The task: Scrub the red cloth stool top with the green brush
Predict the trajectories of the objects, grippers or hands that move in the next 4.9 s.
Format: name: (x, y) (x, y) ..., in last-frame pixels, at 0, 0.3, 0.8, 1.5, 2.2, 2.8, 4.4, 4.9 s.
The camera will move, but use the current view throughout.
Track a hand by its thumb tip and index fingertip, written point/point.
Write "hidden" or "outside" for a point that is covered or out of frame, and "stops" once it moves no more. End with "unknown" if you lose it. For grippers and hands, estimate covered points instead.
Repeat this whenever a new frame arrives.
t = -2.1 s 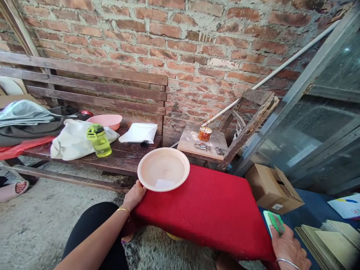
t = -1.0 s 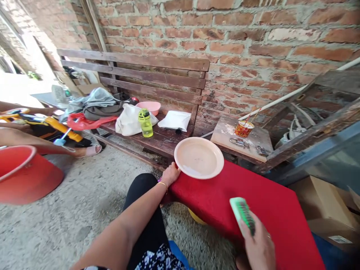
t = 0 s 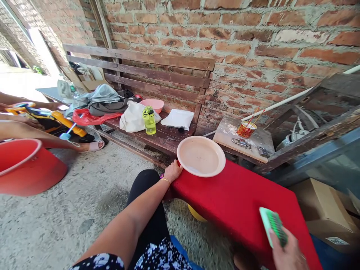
green scrub brush: (203, 194) (199, 192) (242, 195) (221, 174) (278, 205) (229, 166) (300, 211) (311, 240)

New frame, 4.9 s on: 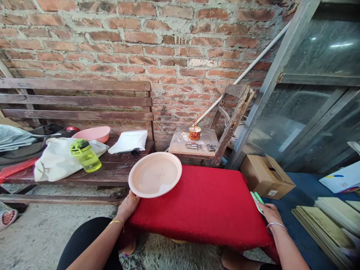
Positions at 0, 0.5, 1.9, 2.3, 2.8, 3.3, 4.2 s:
green scrub brush: (258, 202) (266, 208) (218, 221) (266, 219) (205, 204) (240, 202) (224, 202)
right hand: (260, 199)/(262, 204) (264, 207)/(269, 210) (222, 231)/(225, 225) (262, 219)/(267, 222) (208, 210)/(210, 207) (239, 205)/(244, 205) (223, 208)/(228, 205)

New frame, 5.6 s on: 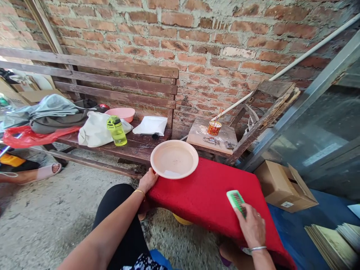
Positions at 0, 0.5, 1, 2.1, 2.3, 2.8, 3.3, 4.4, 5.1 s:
green scrub brush: (237, 202) (197, 198) (243, 193) (205, 194) (192, 200) (237, 190) (200, 191) (229, 188) (210, 189)
right hand: (237, 208)/(240, 207) (201, 204)/(202, 201) (239, 194)/(245, 194) (208, 199)/(210, 197) (196, 204)/(196, 201) (235, 191)/(239, 192) (203, 198)/(204, 195) (226, 191)/(230, 190) (213, 194)/(215, 193)

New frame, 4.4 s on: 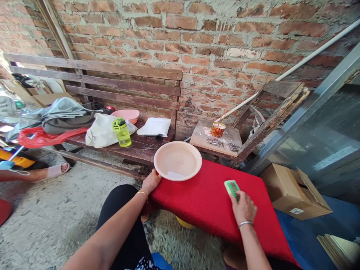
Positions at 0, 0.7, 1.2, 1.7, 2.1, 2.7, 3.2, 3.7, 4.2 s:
green scrub brush: (233, 191) (214, 192) (207, 195) (232, 191) (225, 191) (244, 194) (197, 200) (242, 194) (203, 196)
right hand: (230, 195)/(235, 194) (216, 198)/(219, 196) (210, 200)/(212, 198) (231, 194)/(235, 194) (225, 193)/(228, 193) (241, 195)/(246, 196) (200, 204)/(202, 202) (240, 194)/(244, 195) (206, 201)/(207, 198)

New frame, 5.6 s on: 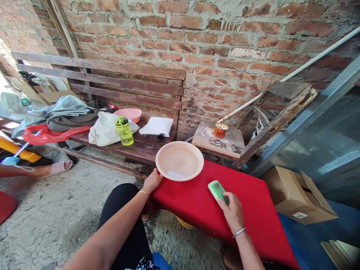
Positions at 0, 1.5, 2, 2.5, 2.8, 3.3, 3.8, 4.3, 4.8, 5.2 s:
green scrub brush: (218, 193) (238, 195) (206, 197) (221, 194) (199, 201) (233, 194) (217, 193) (211, 197) (219, 194) (219, 193)
right hand: (220, 198)/(223, 196) (238, 195)/(241, 196) (209, 202)/(211, 200) (222, 198)/(225, 198) (204, 206)/(205, 204) (234, 196)/(236, 197) (220, 198)/(222, 197) (215, 201)/(216, 200) (219, 198)/(223, 193) (220, 197)/(222, 194)

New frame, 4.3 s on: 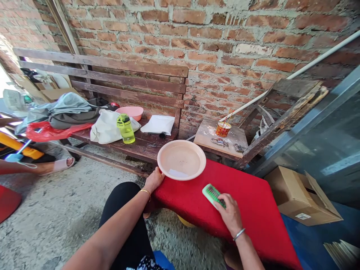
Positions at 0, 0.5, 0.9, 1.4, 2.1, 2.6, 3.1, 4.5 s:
green scrub brush: (213, 197) (222, 194) (221, 193) (221, 193) (211, 195) (209, 197) (239, 194) (224, 193)
right hand: (217, 201)/(218, 200) (221, 198)/(225, 193) (222, 197)/(224, 194) (222, 197)/(224, 196) (214, 201)/(216, 200) (212, 203)/(214, 203) (237, 195)/(241, 198) (225, 198)/(228, 198)

